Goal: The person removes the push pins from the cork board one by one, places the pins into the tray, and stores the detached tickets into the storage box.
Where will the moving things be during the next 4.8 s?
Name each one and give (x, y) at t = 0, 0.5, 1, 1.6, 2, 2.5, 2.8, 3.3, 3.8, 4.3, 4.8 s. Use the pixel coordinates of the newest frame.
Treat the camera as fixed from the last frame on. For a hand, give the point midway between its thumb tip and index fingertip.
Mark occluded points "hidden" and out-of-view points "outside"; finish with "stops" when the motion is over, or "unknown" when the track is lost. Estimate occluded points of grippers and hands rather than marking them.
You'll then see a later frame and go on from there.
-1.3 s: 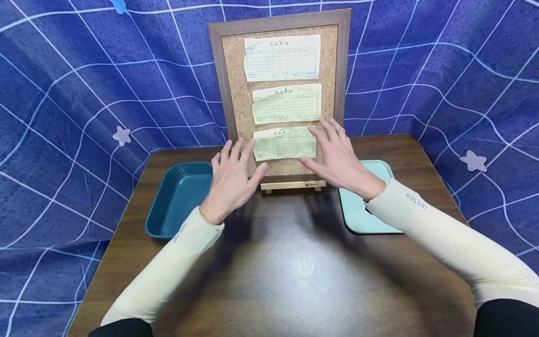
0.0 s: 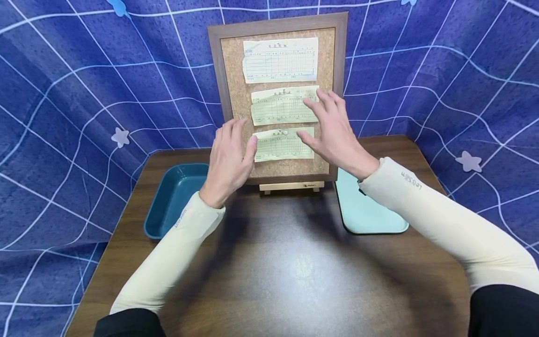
left hand: (245, 128) (239, 118) (240, 104) (237, 96) (237, 88) (235, 81) (238, 82) (239, 77) stops
right hand: (296, 116) (297, 103) (298, 96) (299, 87) (297, 78) (294, 68) (290, 64) (290, 52) (285, 47) (283, 43) (279, 43)

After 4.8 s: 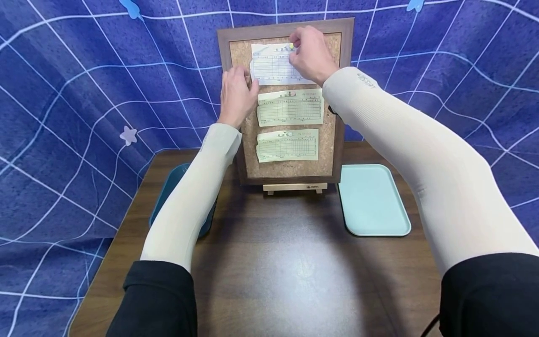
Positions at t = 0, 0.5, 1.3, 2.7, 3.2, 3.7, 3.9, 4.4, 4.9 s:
white paper ticket: (286, 64) (286, 64) (286, 64) (284, 62) (282, 59) (272, 59) (267, 59) (253, 63) (229, 76)
left hand: (247, 78) (247, 76) (249, 74) (250, 65) (244, 63) (232, 67) (227, 69) (211, 70) (188, 82)
right hand: (286, 47) (285, 46) (285, 45) (291, 50) (298, 43) (307, 40) (307, 40) (315, 42) (328, 47)

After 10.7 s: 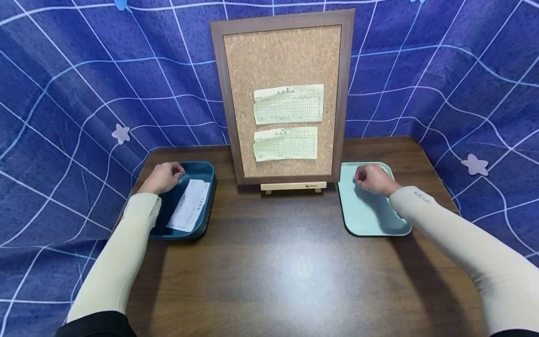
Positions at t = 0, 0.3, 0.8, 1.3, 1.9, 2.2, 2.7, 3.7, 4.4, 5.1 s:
left hand: (175, 174) (176, 174) (182, 171) (189, 166) (200, 159) (204, 155) (211, 151) (217, 143) (223, 133) (234, 126)
right hand: (353, 181) (352, 183) (353, 184) (354, 167) (347, 153) (342, 149) (335, 138) (318, 128) (310, 118) (298, 113)

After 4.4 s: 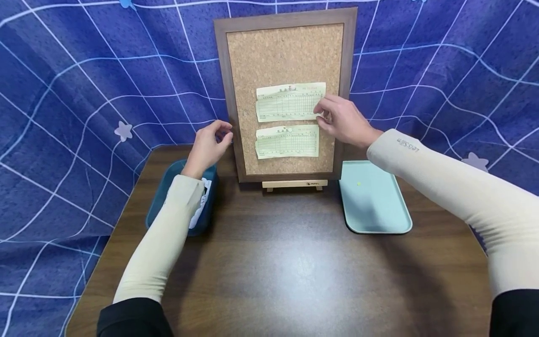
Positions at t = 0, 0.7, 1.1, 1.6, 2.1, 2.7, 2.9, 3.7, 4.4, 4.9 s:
left hand: (226, 131) (236, 123) (245, 119) (251, 109) (253, 102) stops
right hand: (312, 116) (300, 111) (294, 107) (290, 94) stops

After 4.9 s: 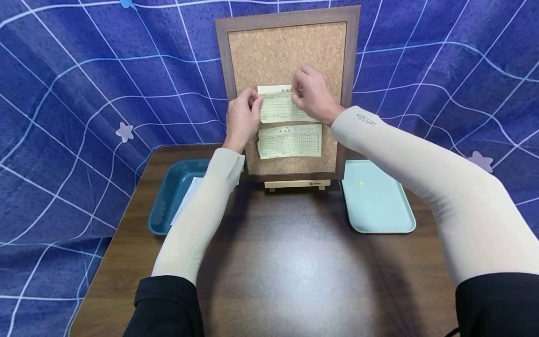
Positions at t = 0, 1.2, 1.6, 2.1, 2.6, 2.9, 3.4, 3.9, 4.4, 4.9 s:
pale green paper ticket: (291, 103) (273, 103) (266, 102) (255, 103) (239, 110) (229, 113) (218, 117) (199, 127) (180, 144) (173, 168)
left hand: (255, 99) (234, 99) (225, 100) (213, 100) (196, 109) (187, 114) (174, 119) (155, 131) (135, 149) (135, 174)
right hand: (292, 91) (318, 90) (329, 86) (339, 90) (353, 93) (358, 97) (363, 104) (365, 113) (367, 127) (370, 143)

